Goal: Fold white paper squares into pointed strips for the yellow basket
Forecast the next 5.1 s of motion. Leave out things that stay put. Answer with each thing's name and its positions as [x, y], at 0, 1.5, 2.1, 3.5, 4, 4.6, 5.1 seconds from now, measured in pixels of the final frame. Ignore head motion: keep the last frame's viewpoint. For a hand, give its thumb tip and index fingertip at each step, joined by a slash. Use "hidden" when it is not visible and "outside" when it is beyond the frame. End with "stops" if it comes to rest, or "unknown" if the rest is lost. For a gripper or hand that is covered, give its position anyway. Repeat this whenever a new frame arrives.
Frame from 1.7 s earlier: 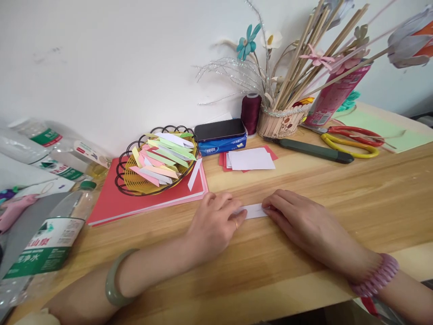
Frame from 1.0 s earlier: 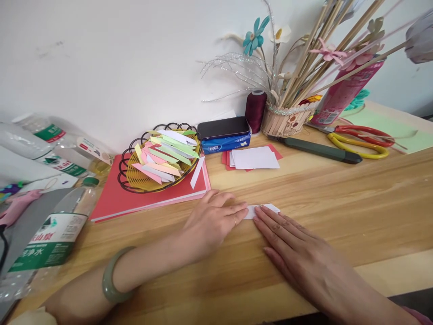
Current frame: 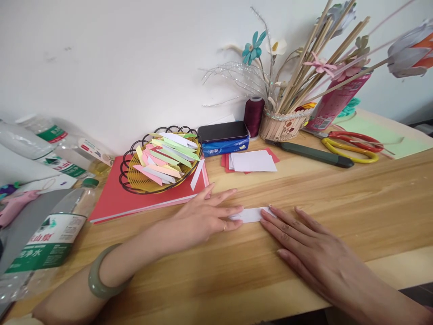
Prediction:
folded white paper strip: [252, 215] [250, 214] [250, 211] [256, 235] [234, 208] [209, 176] [144, 160]
left hand: [223, 228]/[243, 227] [239, 214]/[246, 213] [237, 218]/[239, 211] [244, 233]/[237, 239] [238, 230]/[237, 231] [173, 183]/[178, 195] [99, 134]/[107, 141]
right hand: [281, 251]/[262, 220] [265, 209]/[264, 216] [290, 230]/[267, 220] [276, 240]/[264, 248] unknown

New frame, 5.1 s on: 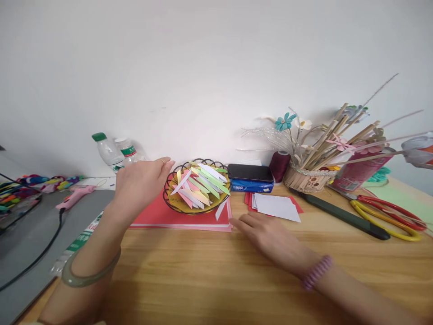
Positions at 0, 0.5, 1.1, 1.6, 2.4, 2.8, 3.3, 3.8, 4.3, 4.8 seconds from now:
folded white paper strip: [221, 209] [246, 204] [203, 193] stops
white paper sheet: hidden hidden [267, 204] [270, 207] [262, 250] [268, 264] [270, 259] [276, 257] [274, 259] [272, 257]
left hand: [170, 163]/[168, 166] [176, 166]/[173, 171] [196, 178]/[193, 179] [243, 239]/[236, 236] [252, 263]/[255, 256] [248, 259]/[245, 269] [259, 261]/[257, 267] [257, 253]/[260, 256] [251, 254]/[253, 256] [246, 248]/[247, 255]
right hand: [244, 229]/[233, 225] [242, 217]/[243, 222] [265, 212]/[262, 194] [274, 210]/[273, 204] [260, 270]/[260, 278] [291, 279]/[276, 265] [294, 273]/[288, 278] [293, 263]/[293, 262] [291, 256]/[290, 252] [290, 254]/[290, 256]

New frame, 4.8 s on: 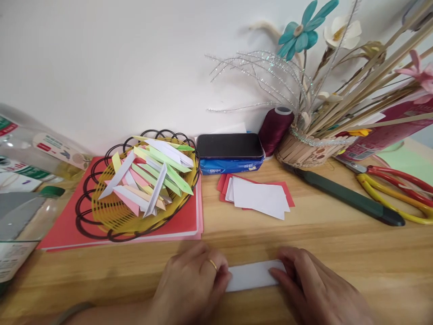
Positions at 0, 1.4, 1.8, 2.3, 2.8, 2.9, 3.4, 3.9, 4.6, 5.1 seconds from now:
white paper sheet: [254, 275] [251, 276] [256, 280] [256, 278] [260, 279] [262, 280] [266, 285] [259, 281] [261, 256] [234, 309]
left hand: [218, 265]/[220, 274] [234, 311]/[250, 283] [233, 320]/[241, 287] outside/[219, 306] outside/[245, 290] outside/[242, 291] [220, 323]/[239, 294] [216, 322]/[232, 292] [230, 323]/[241, 283] [226, 311]/[238, 298]
right hand: [279, 270]/[279, 267] outside/[252, 287] outside/[251, 290] outside/[263, 290] outside/[270, 291] outside/[285, 288] outside/[231, 320] outside/[292, 298] [281, 286]/[269, 293] outside/[232, 293]

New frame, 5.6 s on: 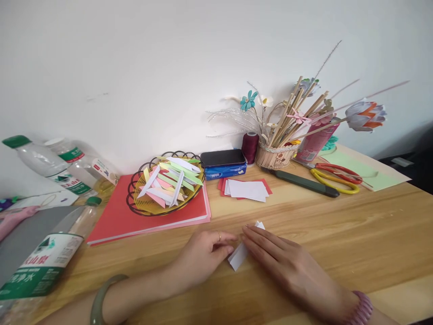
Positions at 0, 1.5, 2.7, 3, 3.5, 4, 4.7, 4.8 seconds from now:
white paper sheet: [244, 246] [254, 242] [250, 239] [250, 239] [253, 241] [250, 261] [259, 282] [259, 283]
left hand: [232, 249]/[242, 242] [234, 262]/[239, 259] [240, 270]/[239, 269] [240, 265]/[237, 272] [236, 259]/[234, 258] [234, 266]/[241, 259] [237, 263]/[245, 254] [236, 262]/[245, 253]
right hand: [264, 256]/[244, 240] [256, 265]/[253, 269] [255, 254]/[256, 266] [252, 252]/[255, 263] [265, 271]/[250, 256] [258, 296]/[250, 281] [258, 245]/[257, 251] [259, 249]/[253, 253]

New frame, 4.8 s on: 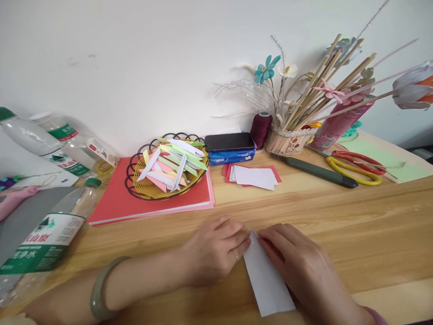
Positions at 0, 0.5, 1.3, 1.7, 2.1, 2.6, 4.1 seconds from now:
white paper sheet: [266, 273] [264, 273] [264, 274] [265, 272] [265, 274] [265, 252] [261, 234]
left hand: [242, 251]/[251, 241] [240, 247]/[251, 242] [250, 247]/[246, 244] [249, 248]/[249, 242] [241, 250]/[252, 243] [244, 249]/[257, 247] [245, 261]/[247, 259]
right hand: [267, 239]/[260, 242] [276, 256]/[255, 243] [269, 252]/[261, 256] [267, 246]/[255, 243] [284, 262]/[265, 252] [286, 283]/[270, 281] [266, 245]/[268, 257]

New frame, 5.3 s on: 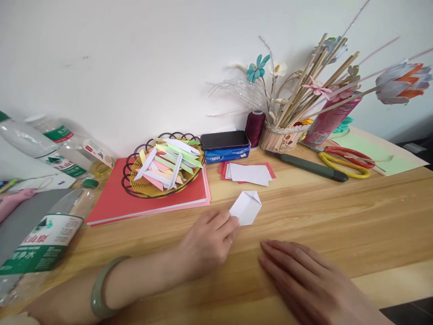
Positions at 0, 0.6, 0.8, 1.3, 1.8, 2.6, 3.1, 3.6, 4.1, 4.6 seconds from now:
white paper sheet: [244, 209] [256, 248] [259, 260] [258, 262] [257, 263] [257, 262] [253, 263] [259, 266] stops
left hand: [236, 234]/[234, 236] [239, 237]/[243, 233] [239, 243]/[241, 241] [241, 240]/[241, 237] [242, 244]/[250, 230] [240, 242]/[249, 235] [239, 242]/[249, 233] [240, 250]/[250, 238] stops
right hand: [288, 287]/[259, 260] [264, 296]/[247, 275] [268, 247]/[266, 247] [270, 243]/[254, 237] [272, 247]/[255, 242] [266, 244]/[249, 237] [273, 250]/[253, 241] [271, 254]/[256, 240] [260, 271]/[257, 239] [265, 272]/[259, 245]

